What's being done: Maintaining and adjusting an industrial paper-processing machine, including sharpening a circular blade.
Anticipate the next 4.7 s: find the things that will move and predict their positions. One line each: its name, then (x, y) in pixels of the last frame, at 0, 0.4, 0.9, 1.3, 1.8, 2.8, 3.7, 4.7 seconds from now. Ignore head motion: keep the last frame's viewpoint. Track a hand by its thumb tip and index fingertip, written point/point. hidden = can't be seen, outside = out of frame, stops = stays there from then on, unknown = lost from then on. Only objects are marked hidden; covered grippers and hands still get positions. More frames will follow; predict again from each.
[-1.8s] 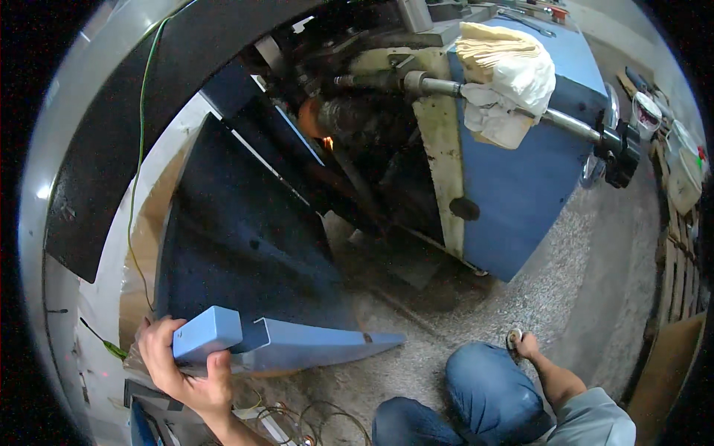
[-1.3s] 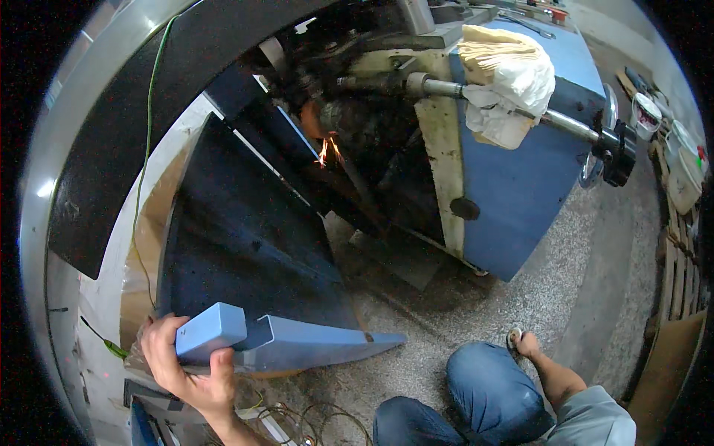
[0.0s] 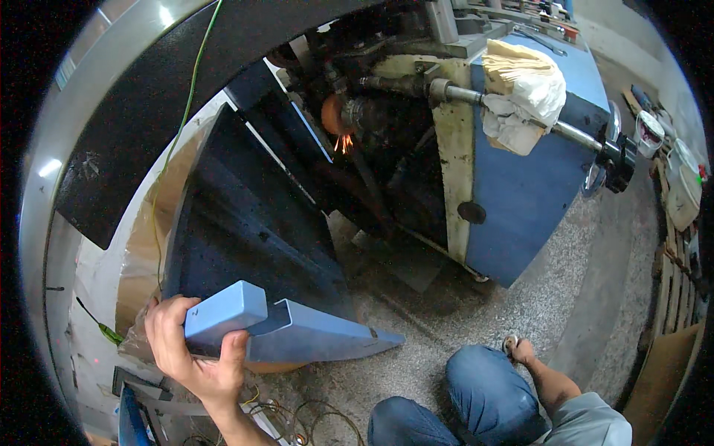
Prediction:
blue metal machine door: (270, 340) (271, 340) (271, 340) (273, 341) (276, 344) (274, 345) (268, 349) (264, 370)
round grinding wheel: (510, 345) (510, 346) (510, 345) (510, 343) (512, 342) (513, 340) (517, 339) (504, 327)
left hand: (247, 327)/(193, 304) (248, 328)/(192, 305) (249, 328)/(193, 305) (248, 328)/(192, 304) (255, 324)/(196, 303) (260, 318)/(202, 303) (263, 320)/(196, 303) (258, 311)/(201, 302)
right hand: (510, 344)/(518, 347) (509, 344)/(517, 348) (512, 346)/(517, 346) (513, 345)/(516, 348) (512, 344)/(519, 344) (510, 343)/(518, 344) (514, 342)/(522, 344) (507, 334)/(512, 330)

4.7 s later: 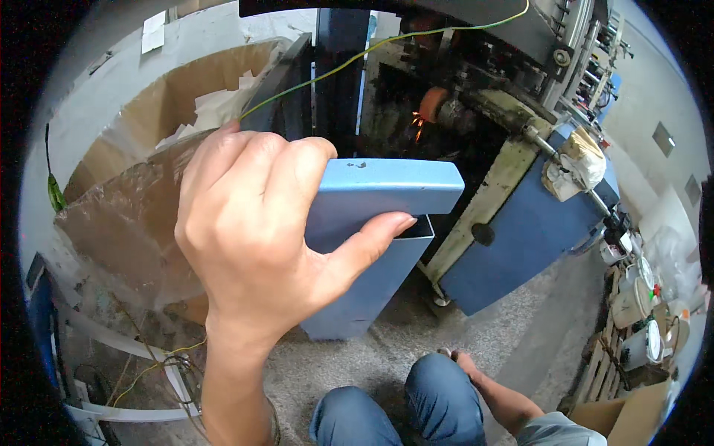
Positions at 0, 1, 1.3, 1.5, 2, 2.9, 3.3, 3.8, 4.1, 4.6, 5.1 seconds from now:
blue metal machine door: (363, 288) (371, 278) (362, 274) (350, 278) (345, 268) (296, 267) (300, 265) (349, 248) (425, 220) (481, 193) (490, 183)
round grinding wheel: (445, 353) hidden hidden hidden hidden (441, 378) (440, 377) (440, 379) (436, 381) stops
left hand: (383, 212)/(325, 163) (392, 210)/(342, 156) (380, 217)/(325, 162) (370, 218)/(311, 166) (383, 218)/(330, 162) (347, 221)/(284, 162) (351, 222)/(295, 162) (407, 214)/(373, 142) (474, 194)/(480, 142) (521, 167)/(531, 134) (535, 158)/(539, 133)
right hand: (447, 360)/(451, 359) (457, 372)/(460, 372) (451, 374)/(454, 373) (449, 374)/(451, 373) (447, 378)/(449, 379) (435, 382)/(441, 384) (436, 382)/(441, 383) (436, 382)/(440, 384) (436, 384)/(439, 388) stops

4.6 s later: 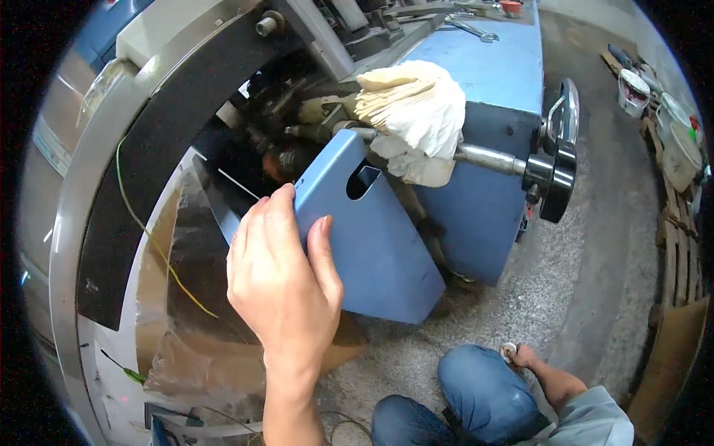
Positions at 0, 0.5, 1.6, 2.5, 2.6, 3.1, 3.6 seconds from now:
blue metal machine door: (351, 234) (357, 214) (322, 245) stops
round grinding wheel: (509, 352) (507, 354) (652, 167) (435, 42) stops
left hand: (318, 224)/(289, 187) (332, 192)/(307, 162) (414, 406)/(399, 394) (408, 408)/(385, 401) (420, 399)/(399, 390) (462, 369)/(457, 356) (471, 402)/(474, 402)
right hand: (509, 354)/(516, 354) (509, 358)/(513, 357) (655, 182)/(645, 160) (622, 126)/(602, 99) (546, 353)/(539, 326) (471, 381)/(487, 349) (480, 411)/(497, 388)

